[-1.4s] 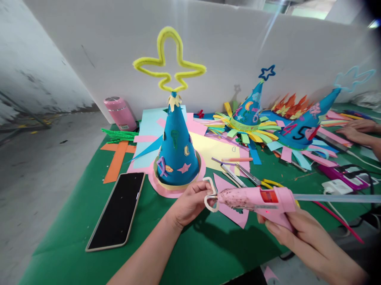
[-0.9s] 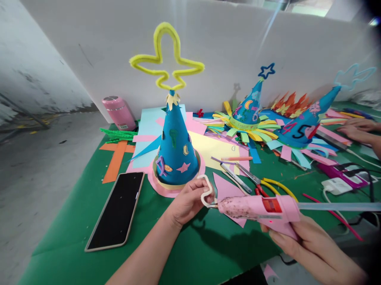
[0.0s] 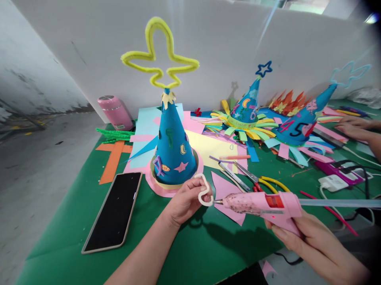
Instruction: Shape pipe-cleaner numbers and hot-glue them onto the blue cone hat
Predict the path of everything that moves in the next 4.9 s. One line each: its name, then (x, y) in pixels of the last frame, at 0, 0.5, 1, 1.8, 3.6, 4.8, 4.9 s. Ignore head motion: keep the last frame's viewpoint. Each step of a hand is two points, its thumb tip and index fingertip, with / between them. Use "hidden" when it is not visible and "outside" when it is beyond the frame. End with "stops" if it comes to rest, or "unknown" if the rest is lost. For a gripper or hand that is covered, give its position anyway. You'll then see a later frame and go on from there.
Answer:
pink hot glue gun: (266, 205) (264, 201) (268, 208) (269, 208) (264, 155) (271, 161) (271, 161)
white pipe-cleaner number 5: (204, 190) (205, 192) (204, 190) (204, 191) (206, 188) (210, 192) (203, 198)
left hand: (208, 187)/(205, 196) (209, 189)/(206, 198) (208, 187)/(205, 196) (208, 188)/(205, 197) (212, 185)/(208, 192) (211, 192)/(210, 202) (204, 197)/(204, 209)
right hand: (275, 231)/(264, 212) (274, 227)/(263, 211) (277, 233)/(266, 219) (276, 233)/(269, 227) (265, 161)/(268, 161) (232, 166)/(230, 156) (219, 160)/(218, 145)

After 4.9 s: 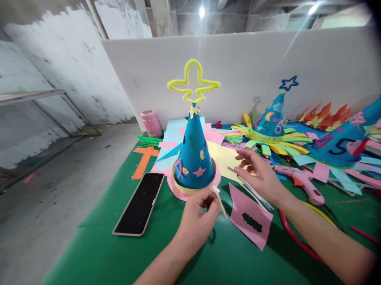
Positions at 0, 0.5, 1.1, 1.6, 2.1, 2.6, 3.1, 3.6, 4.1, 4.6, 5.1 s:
white pipe-cleaner number 5: (219, 201) (186, 177) (189, 174) (189, 173) (190, 173) (189, 173) (187, 174) stops
left hand: (220, 201)/(219, 212) (185, 185)/(185, 192) (186, 178)/(186, 185) (186, 178)/(187, 182) (186, 178)/(188, 181) (187, 178)/(188, 183) (187, 180)/(187, 185) (183, 181)/(185, 186) (184, 183)/(185, 190) (185, 183)/(186, 190) (185, 181)/(186, 185)
right hand: (237, 167)/(236, 152) (190, 154)/(194, 121) (189, 154)/(190, 135) (190, 154)/(191, 136) (195, 146)/(190, 136) (196, 144)/(189, 139) stops

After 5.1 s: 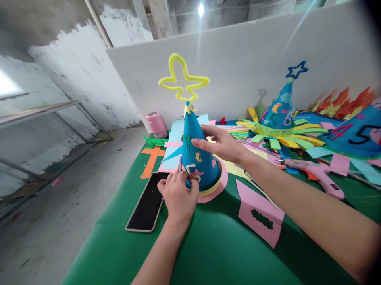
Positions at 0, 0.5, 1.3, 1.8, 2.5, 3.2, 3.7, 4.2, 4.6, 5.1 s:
white pipe-cleaner number 5: (192, 173) (194, 174) (193, 174) (193, 174) (195, 175) (200, 171) stops
left hand: (190, 178)/(191, 182) (187, 185)/(183, 182) (192, 185)/(194, 186) (188, 190)/(191, 185) (195, 183)/(195, 167) (192, 181)/(175, 162) (193, 179)/(176, 157) unknown
right hand: (194, 142)/(191, 138) (195, 142)/(191, 137) (197, 142)/(191, 136) (198, 142)/(192, 136) (199, 141)/(193, 135) (198, 141)/(193, 135) (197, 141)/(192, 134) (201, 175)/(207, 136) (200, 179)/(215, 138) (202, 175)/(216, 137)

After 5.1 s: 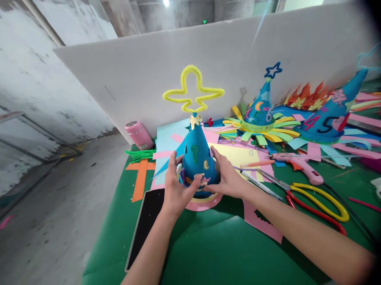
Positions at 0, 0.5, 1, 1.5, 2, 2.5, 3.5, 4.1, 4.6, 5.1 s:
left hand: (200, 176)/(176, 151) (200, 175)/(174, 152) (201, 175)/(175, 152) (201, 177)/(174, 153) (202, 176)/(173, 154) (197, 175)/(174, 153) (197, 176)/(173, 154) (197, 176)/(174, 155) (197, 176)/(175, 155) (167, 189)/(162, 178)
right hand: (204, 188)/(213, 146) (205, 188)/(211, 145) (202, 187)/(214, 149) (201, 186)/(214, 150) (200, 186)/(214, 150) (200, 188)/(215, 150) (201, 194)/(215, 151) (200, 190)/(214, 152) (203, 188)/(215, 150) (230, 152)/(227, 138)

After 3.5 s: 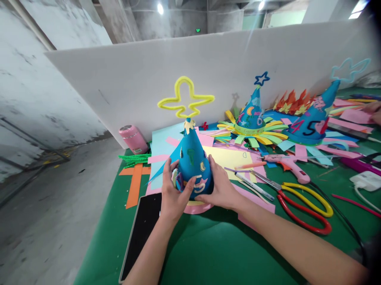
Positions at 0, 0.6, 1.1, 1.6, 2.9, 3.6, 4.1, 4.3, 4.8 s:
blue cone hat with yellow airplane topper: (193, 163) (193, 163) (194, 162) (193, 167) (193, 167) (195, 176) (194, 172) (191, 169) (189, 167)
left hand: (193, 179)/(170, 158) (194, 179)/(171, 159) (193, 179)/(171, 159) (164, 193)/(159, 182) (162, 193)/(164, 179) (213, 202)/(177, 181) (209, 193)/(177, 177) (206, 190)/(173, 176) (211, 204)/(211, 193)
right hand: (197, 197)/(211, 154) (197, 193)/(210, 155) (199, 191)/(211, 154) (225, 155)/(221, 141) unknown

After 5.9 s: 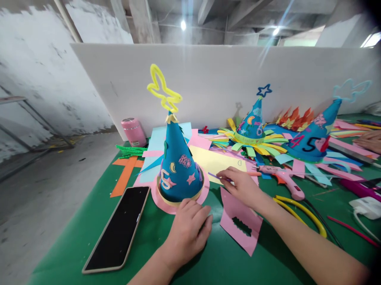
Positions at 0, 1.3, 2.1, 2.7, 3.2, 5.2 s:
long yellow pipe cleaner: hidden hidden hidden hidden (223, 138) (265, 76)
left hand: (208, 217)/(213, 213) (207, 218)/(212, 216) (207, 219)/(210, 220) (207, 216)/(211, 218) (207, 218)/(212, 217) (292, 181)/(253, 146)
right hand: (224, 179)/(216, 178) (218, 148)/(218, 149) (217, 147)/(218, 145) (221, 147)/(222, 144) (222, 145)/(225, 146) (308, 167)/(289, 174)

